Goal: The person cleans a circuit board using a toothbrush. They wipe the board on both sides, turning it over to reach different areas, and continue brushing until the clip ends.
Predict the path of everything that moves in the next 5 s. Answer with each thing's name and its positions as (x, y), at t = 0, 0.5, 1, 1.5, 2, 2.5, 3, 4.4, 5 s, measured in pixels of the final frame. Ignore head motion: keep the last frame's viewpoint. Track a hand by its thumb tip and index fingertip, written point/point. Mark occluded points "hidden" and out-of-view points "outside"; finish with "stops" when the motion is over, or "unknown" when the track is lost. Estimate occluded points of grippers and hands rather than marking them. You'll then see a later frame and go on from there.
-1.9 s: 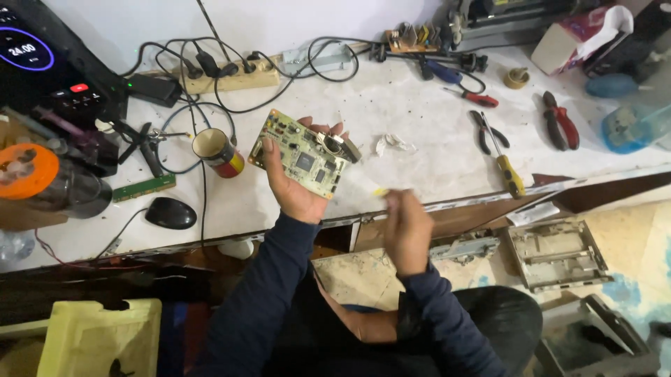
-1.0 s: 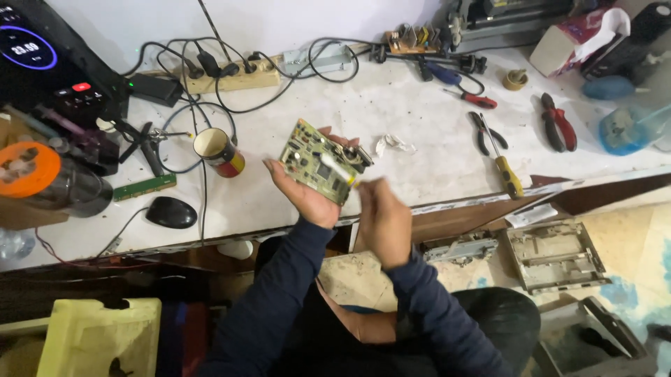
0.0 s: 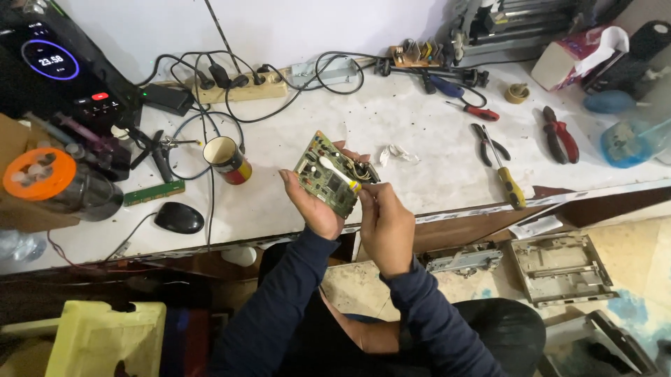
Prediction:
green circuit board: (331, 175) (340, 190) (343, 187) (343, 184) (342, 190) (341, 187) (341, 186) (346, 192) (344, 186)
white and purple toothbrush: (354, 185) (389, 151) (390, 143) (395, 135) (383, 149) (392, 142) (397, 138) (409, 150) (393, 168)
left hand: (282, 172)/(339, 141) (286, 172)/(359, 158) (296, 165)/(360, 154) (308, 179)/(305, 163) (305, 179)/(306, 166) (310, 182)/(310, 169) (307, 182)/(312, 163) (303, 156)/(308, 152) (303, 158)/(307, 148)
right hand: (362, 197)/(361, 197) (410, 146)/(408, 145) (399, 144)/(401, 145) (404, 139)/(404, 142) (391, 150)/(393, 154) (398, 147)/(397, 149) (405, 143)/(404, 145) (427, 144)/(423, 150) (406, 168)/(404, 167)

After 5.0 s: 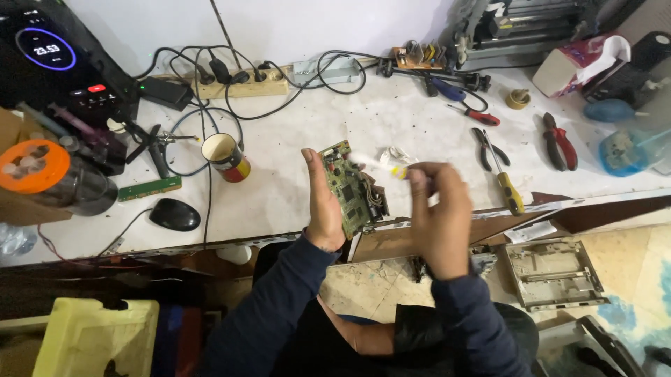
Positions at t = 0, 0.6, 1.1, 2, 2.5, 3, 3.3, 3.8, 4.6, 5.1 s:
green circuit board: (347, 188) (342, 186) (345, 191) (352, 195) (345, 188) (368, 151) (366, 163) (370, 153) (385, 127) (346, 171)
white and purple toothbrush: (397, 172) (396, 157) (411, 141) (431, 141) (404, 211) (420, 178) (392, 182) (394, 175) (437, 166) (420, 203)
left hand: (307, 159)/(310, 148) (296, 168)/(294, 154) (292, 168)/(298, 154) (312, 163)/(371, 159) (300, 154)/(363, 151) (303, 146)/(314, 131) (271, 158)/(288, 148) (258, 168)/(277, 157) (285, 171)/(291, 191) (345, 227)/(350, 142)
right hand: (411, 172)/(408, 172) (406, 164)/(404, 164) (418, 146)/(417, 147) (436, 146)/(436, 147) (380, 216)/(385, 214) (409, 175)/(417, 163) (408, 172)/(401, 159) (409, 167)/(403, 154) (419, 153)/(418, 157) (391, 185)/(390, 196)

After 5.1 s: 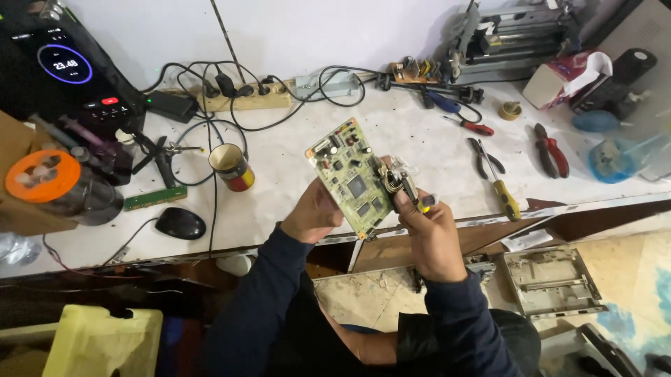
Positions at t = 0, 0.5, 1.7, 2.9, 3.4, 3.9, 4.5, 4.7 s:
green circuit board: (352, 178) (341, 176) (335, 179) (342, 189) (340, 190) stops
white and purple toothbrush: (424, 207) (440, 192) (385, 196) (398, 211) (380, 215) (380, 201) (392, 212) (390, 214)
left hand: (354, 230)/(357, 150) (352, 230)/(350, 145) (354, 225)/(335, 152) (356, 255)/(364, 160) (358, 247)/(353, 162) (361, 244)/(352, 164) (345, 235)/(344, 162) (348, 239)/(349, 165)
right hand: (396, 191)/(394, 201) (427, 196)/(427, 176) (388, 206)/(383, 201) (409, 209)/(401, 204) (386, 219)/(388, 219) (385, 209)/(387, 208) (396, 222)/(399, 227) (399, 221)/(399, 221)

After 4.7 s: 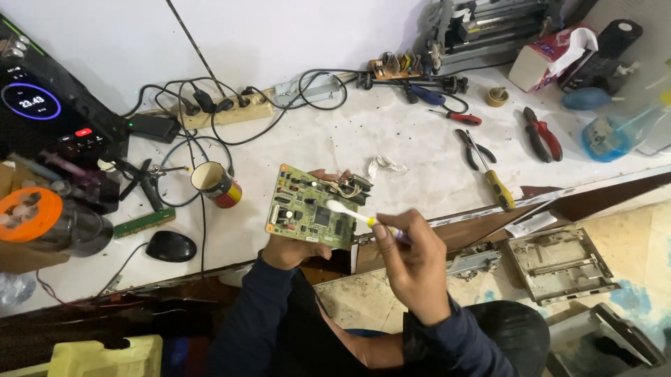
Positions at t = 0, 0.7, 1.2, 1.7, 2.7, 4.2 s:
green circuit board: (312, 207) (315, 220) (308, 210) (305, 197) (315, 198) (286, 186)
white and purple toothbrush: (371, 222) (396, 162) (397, 156) (399, 206) (377, 196) (404, 199)
left hand: (327, 254)/(322, 177) (301, 265)/(335, 181) (301, 252)/(327, 174) (304, 233)/(313, 169) (333, 230)/(316, 172) (280, 210)/(279, 158)
right hand: (381, 228)/(381, 228) (402, 164)/(399, 159) (398, 160)/(401, 154) (404, 212)/(406, 205) (380, 202)/(382, 202) (412, 204)/(408, 205)

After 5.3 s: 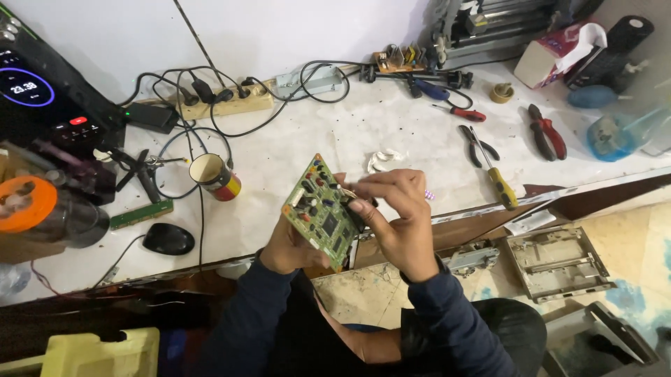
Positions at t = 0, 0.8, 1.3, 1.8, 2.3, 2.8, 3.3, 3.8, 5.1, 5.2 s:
green circuit board: (324, 213) (332, 216) (335, 215) (306, 219) (307, 216) (296, 210) (270, 202) (318, 183) (340, 197) (340, 195)
white and purple toothbrush: (428, 195) (428, 195) (428, 195) (428, 195) (428, 195) (428, 195) (404, 185) (413, 193) (414, 169) (410, 172)
left hand: (330, 252)/(333, 172) (348, 265)/(332, 176) (349, 260)/(333, 174) (309, 274)/(314, 192) (311, 252)/(319, 181) (305, 260)/(310, 178) (239, 230)/(293, 163) (331, 220)/(287, 156) (350, 227)/(304, 171) (350, 229)/(301, 170)
right hand: (353, 203)/(354, 189) (355, 194)/(358, 201) (355, 198)/(353, 199) (353, 236)/(352, 177) (371, 222)/(381, 182) (384, 214)/(392, 208) (422, 196)/(426, 192) (431, 201)/(416, 204) (418, 184)/(418, 185) (424, 183)/(413, 182)

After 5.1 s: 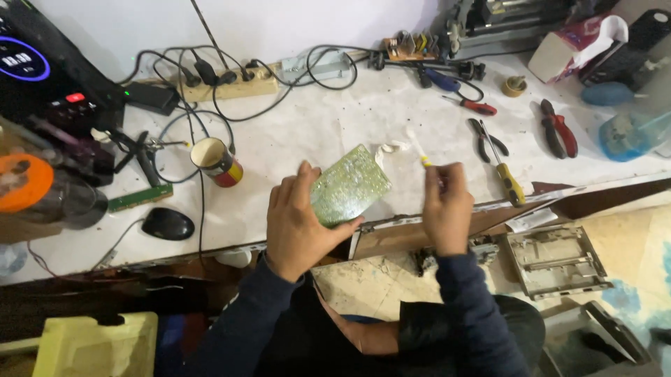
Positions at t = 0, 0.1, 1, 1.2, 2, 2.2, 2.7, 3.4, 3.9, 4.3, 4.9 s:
green circuit board: (347, 187) (347, 185) (360, 203) (356, 195) (353, 191) (349, 188) (349, 184) (349, 194) (351, 199) (338, 196) (333, 194)
white and purple toothbrush: (426, 161) (422, 164) (433, 182) (446, 179) (432, 183) (438, 185) (384, 191) (424, 173) (457, 193) (420, 247) (425, 230)
left hand: (355, 219)/(311, 159) (355, 220)/(308, 157) (373, 237)/(341, 190) (369, 250)/(314, 163) (350, 239)/(314, 159) (344, 232)/(312, 157) (348, 225)/(322, 162) (350, 235)/(334, 185) (330, 230)/(292, 149) (382, 251)/(280, 162) (389, 229)/(295, 168)
right hand: (427, 176)/(426, 178) (434, 176)/(422, 174) (409, 200)/(410, 215) (414, 197)/(415, 211) (409, 188)/(400, 196) (434, 199)/(418, 194) (371, 218)/(365, 193) (416, 181)/(405, 175) (397, 200)/(416, 208) (376, 237)/(398, 241) (424, 226)/(413, 238)

